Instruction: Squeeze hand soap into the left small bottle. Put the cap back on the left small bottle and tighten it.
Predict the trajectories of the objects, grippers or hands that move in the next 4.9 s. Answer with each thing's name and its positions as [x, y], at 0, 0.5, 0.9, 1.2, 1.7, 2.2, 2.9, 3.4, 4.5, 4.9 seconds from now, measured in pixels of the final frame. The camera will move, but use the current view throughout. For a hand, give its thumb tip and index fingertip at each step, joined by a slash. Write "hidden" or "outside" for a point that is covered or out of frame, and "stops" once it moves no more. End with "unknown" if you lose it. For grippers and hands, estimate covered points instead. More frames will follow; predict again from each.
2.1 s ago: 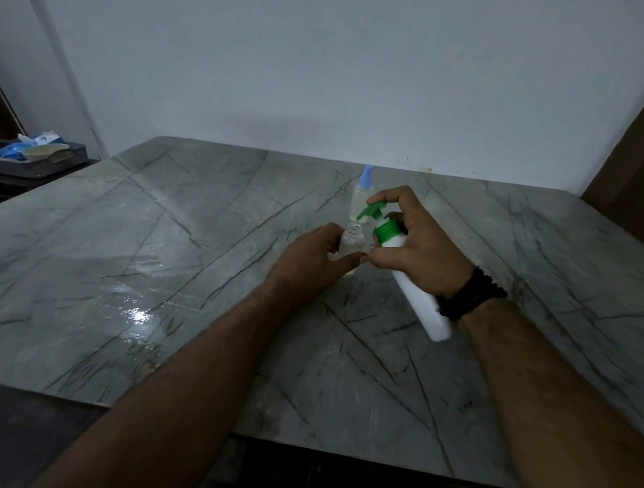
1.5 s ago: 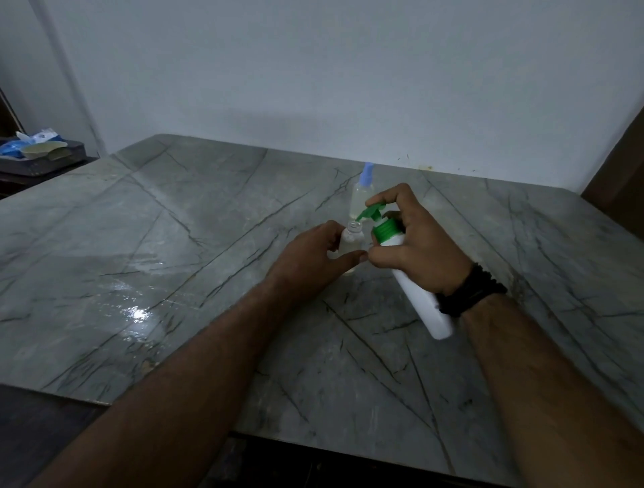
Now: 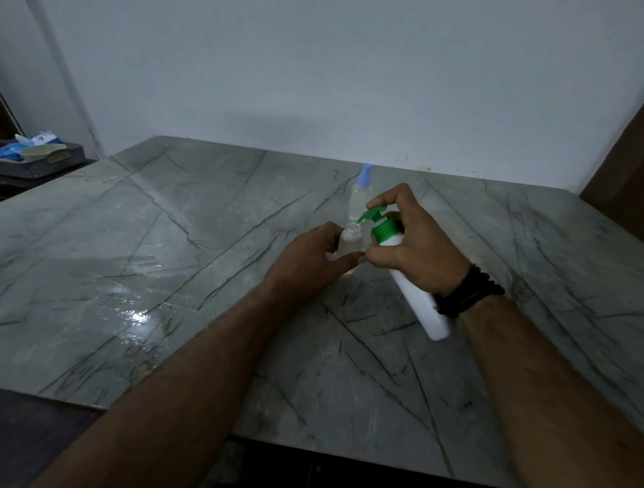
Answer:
white soap bottle with green pump: [409, 274] [407, 275] [409, 272] [417, 240] [424, 227] [434, 229] stops
white spray cap with tube: hidden hidden hidden hidden [330, 261] [330, 261] [321, 267] [300, 174] [356, 210] [358, 212]
left hand: [363, 254]/[348, 236] [363, 254]/[348, 236] [364, 254]/[348, 236] [368, 255]/[349, 226] [359, 246]/[355, 214] [329, 241]/[320, 203] [320, 271]/[320, 252] [307, 187]/[296, 181] [357, 223]/[346, 211] [361, 228]/[359, 223]
right hand: [364, 255]/[370, 207] [365, 256]/[369, 207] [368, 252]/[373, 203] [385, 207]/[438, 165] [388, 205]/[464, 163] [434, 175]/[501, 145] [337, 256]/[362, 213] [337, 253]/[355, 222] [337, 251]/[355, 224] [339, 255]/[351, 230]

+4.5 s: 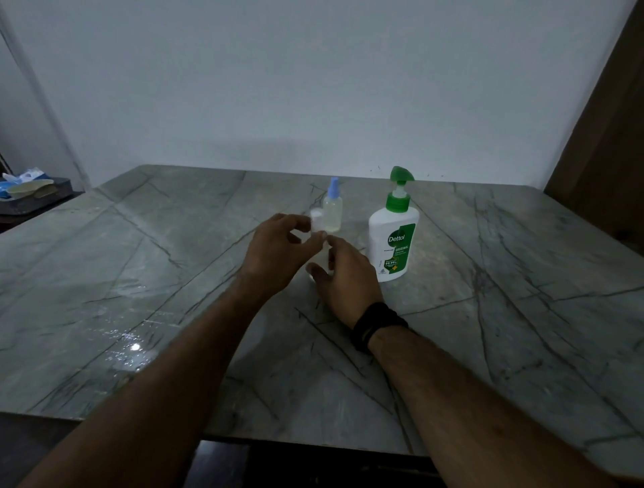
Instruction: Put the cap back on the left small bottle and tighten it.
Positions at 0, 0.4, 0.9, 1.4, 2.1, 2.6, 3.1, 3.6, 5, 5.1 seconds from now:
small clear bottle: [319, 258] [323, 259] [321, 258] [322, 258] [320, 257] [320, 257] [321, 259] [320, 258] [309, 250] [303, 245]
white spray cap with tube: [317, 220] [318, 222] [316, 222] [316, 222] [317, 222] [316, 223] [316, 223] [318, 223] [308, 218] [302, 213]
left hand: [322, 232]/[313, 223] [327, 237]/[325, 232] [320, 234]/[320, 226] [324, 235]/[318, 223] [317, 234]/[320, 224] [318, 233]/[318, 223] [326, 235]/[315, 226] [319, 235]/[316, 229] [316, 261]/[304, 240] [310, 256]/[297, 237]
right hand: [309, 260]/[324, 234] [310, 264]/[321, 240] [309, 262]/[321, 240] [310, 263]/[321, 240] [308, 261]/[320, 240] [308, 261]/[320, 240] [311, 264]/[318, 243] [309, 260]/[323, 237] [357, 265]/[407, 221] [356, 259]/[403, 224]

